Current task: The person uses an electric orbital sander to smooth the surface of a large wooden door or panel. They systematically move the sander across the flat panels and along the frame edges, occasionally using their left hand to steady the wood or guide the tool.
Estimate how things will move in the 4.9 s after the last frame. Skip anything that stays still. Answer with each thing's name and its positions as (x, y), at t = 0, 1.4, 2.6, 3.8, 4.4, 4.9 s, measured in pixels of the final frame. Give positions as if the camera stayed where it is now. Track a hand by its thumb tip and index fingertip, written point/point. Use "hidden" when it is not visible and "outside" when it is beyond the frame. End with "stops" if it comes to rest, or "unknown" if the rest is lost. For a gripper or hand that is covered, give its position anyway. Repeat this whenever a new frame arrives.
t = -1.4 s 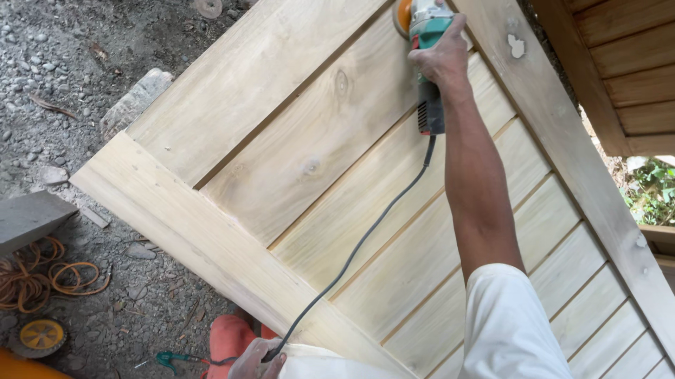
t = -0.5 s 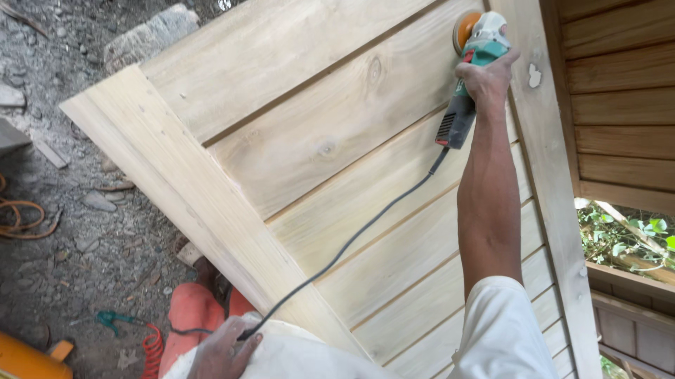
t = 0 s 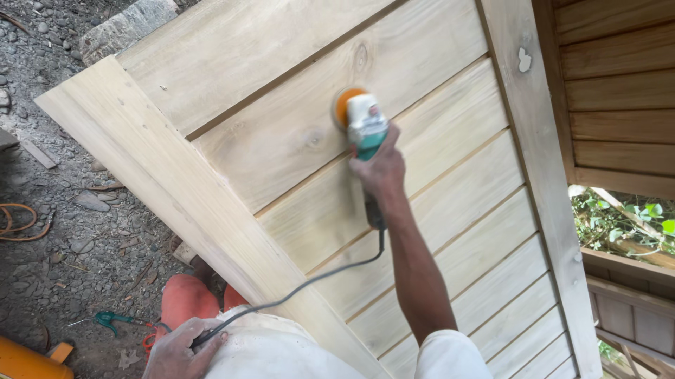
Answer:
teal and white corded sander with orange disc: (368, 141) (389, 104) (310, 174) (220, 177) (256, 230) (322, 182)
left hand: (222, 337)/(218, 325) (230, 340)/(227, 332) (182, 349)/(178, 339) (181, 350)/(177, 341) (188, 346)/(182, 340) (199, 320)/(199, 310)
right hand: (354, 158)/(388, 123) (374, 118)/(408, 84) (297, 189)/(324, 153) (219, 202)/(232, 151) (251, 252)/(274, 204) (313, 205)/(341, 164)

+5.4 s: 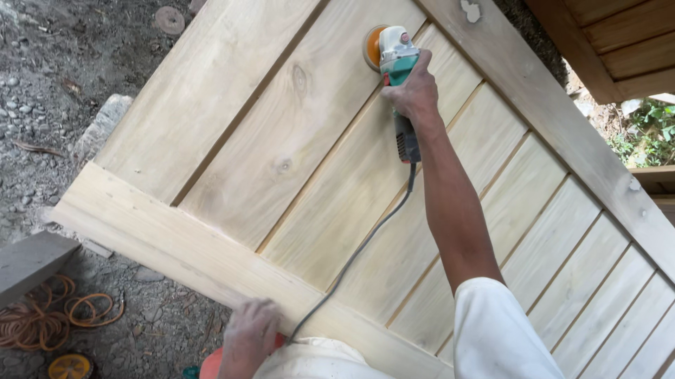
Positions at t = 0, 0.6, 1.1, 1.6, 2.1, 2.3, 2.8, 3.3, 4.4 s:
teal and white corded sander with orange disc: (400, 72) (363, 29) (370, 33) (389, 64) (289, 144) (218, 190) (176, 146) (111, 182) (207, 35)
left hand: (278, 319)/(274, 307) (281, 204)/(246, 170) (266, 187)/(233, 151) (272, 206)/(235, 173) (226, 237)/(185, 208) (148, 217)/(95, 200) (57, 181)/(66, 191) (41, 175)/(65, 189) (46, 173)/(66, 183)
right hand: (386, 91)/(418, 57) (349, 43)/(382, 5) (358, 50)/(390, 11) (377, 81)/(409, 45) (285, 163)/(300, 119) (222, 211)/(223, 159) (181, 171)/(178, 118) (126, 203)/(111, 149) (207, 59)/(213, 9)

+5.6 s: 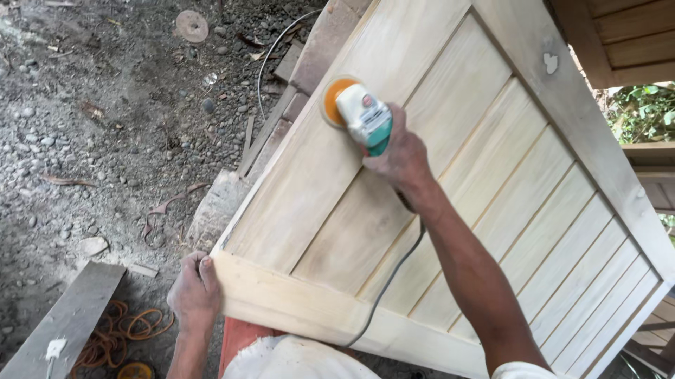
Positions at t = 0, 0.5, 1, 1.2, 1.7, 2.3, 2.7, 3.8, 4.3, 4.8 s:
teal and white corded sander with orange disc: (374, 131) (443, 22) (427, 54) (383, 147) (298, 297) (363, 263) (413, 167) (452, 104) (354, 263) (305, 318)
left hand: (207, 258)/(201, 257) (202, 259)/(199, 259) (208, 251)/(205, 255) (204, 262)/(202, 261) (193, 268)/(204, 266) (225, 270)/(215, 263) (294, 200)/(280, 193) (287, 162)/(275, 167) (281, 223)/(271, 224) (269, 222)/(258, 224)
right hand: (364, 156)/(387, 106) (426, 50)/(463, 6) (411, 83)/(449, 34) (373, 167)/(401, 120) (308, 313)/(312, 272) (363, 280)/(378, 243) (399, 185)/(430, 150) (435, 120)/(474, 83) (354, 279)/(371, 242) (316, 337)/(321, 294)

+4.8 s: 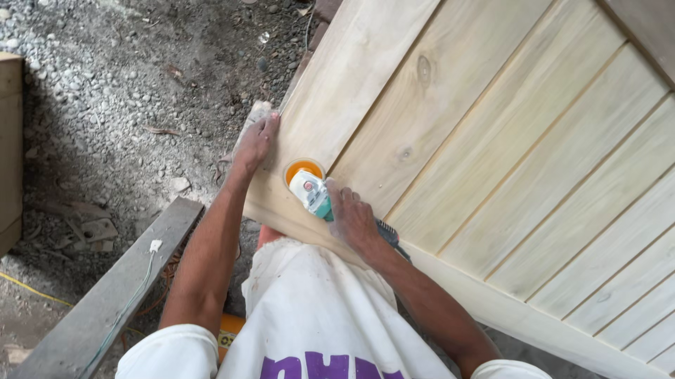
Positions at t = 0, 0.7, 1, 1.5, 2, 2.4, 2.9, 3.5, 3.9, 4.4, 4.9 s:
teal and white corded sander with orange disc: (320, 203) (390, 38) outside outside (364, 104) (301, 200) (321, 166) (415, 7) outside (402, 41) (382, 205)
left hand: (278, 114)/(276, 125) (280, 39)/(279, 43) (275, 27)/(274, 34) (274, 17)/(275, 23) (269, 125)/(262, 114) (292, 218)/(298, 220) (329, 166)/(339, 167) outside/(430, 20) outside (394, 15)/(394, 37) (388, 211)/(383, 206)
right hand: (334, 223)/(332, 180) (378, 63)/(404, 13) outside outside (356, 122)/(380, 84) (310, 214)/(315, 175) (330, 181)/(339, 145) (411, 17)/outside outside unknown

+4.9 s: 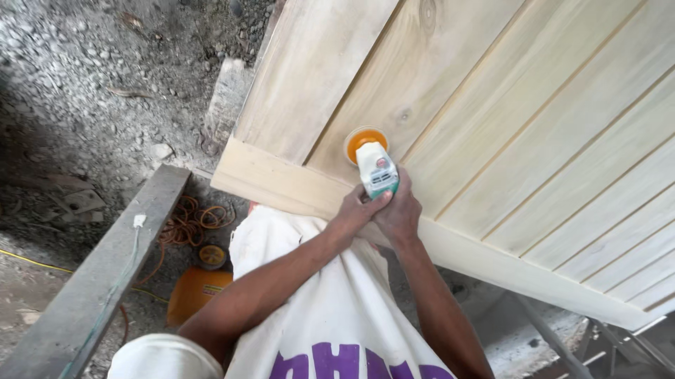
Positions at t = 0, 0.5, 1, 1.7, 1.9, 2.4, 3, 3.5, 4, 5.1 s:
teal and white corded sander with orange disc: (381, 184) (358, 192) (342, 191) (353, 185) (370, 168) (369, 181) (337, 192) (356, 206) (418, 134) (322, 239)
left hand: (387, 192)/(381, 184) (365, 203)/(363, 194) (349, 197)/(346, 188) (361, 191)/(353, 179) (372, 181)/(363, 177) (371, 194)/(364, 187) (344, 204)/(343, 192) (363, 216)/(358, 203) (348, 221)/(347, 190) (322, 249)/(318, 240)
right hand: (365, 197)/(399, 167) (352, 205)/(377, 175) (343, 198)/(359, 171) (354, 191)/(367, 166) (363, 180)/(384, 160) (357, 193)/(386, 169) (341, 203)/(358, 178) (357, 215)/(376, 193) (403, 147)/(441, 123) (313, 254)/(342, 237)

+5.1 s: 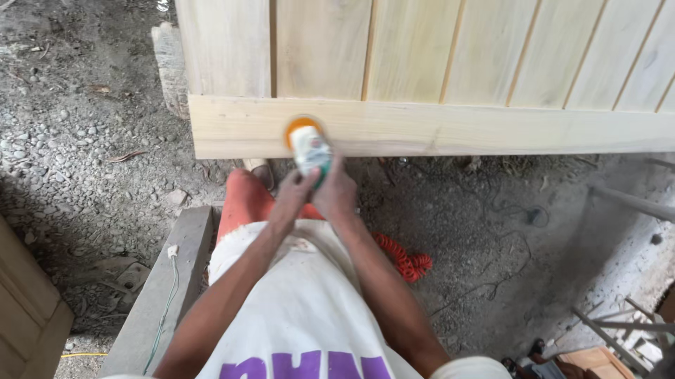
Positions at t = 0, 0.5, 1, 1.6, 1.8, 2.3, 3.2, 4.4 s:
teal and white corded sander with orange disc: (313, 162) (302, 145) (433, 132) (484, 154) (442, 162) (221, 138) (262, 161) (213, 174)
left hand: (314, 170)/(317, 171) (308, 152)/(313, 153) (448, 137)/(436, 141) (511, 159)/(468, 168) (460, 165)/(425, 171) (230, 142)/(244, 144) (266, 169)/(267, 168) (227, 181)/(238, 183)
right hand: (309, 180)/(333, 152) (312, 154)/(325, 137) (433, 137)/(445, 133) (473, 152)/(495, 154) (426, 166)/(457, 161) (234, 152)/(255, 123) (261, 171)/(285, 153) (235, 185)/(248, 163)

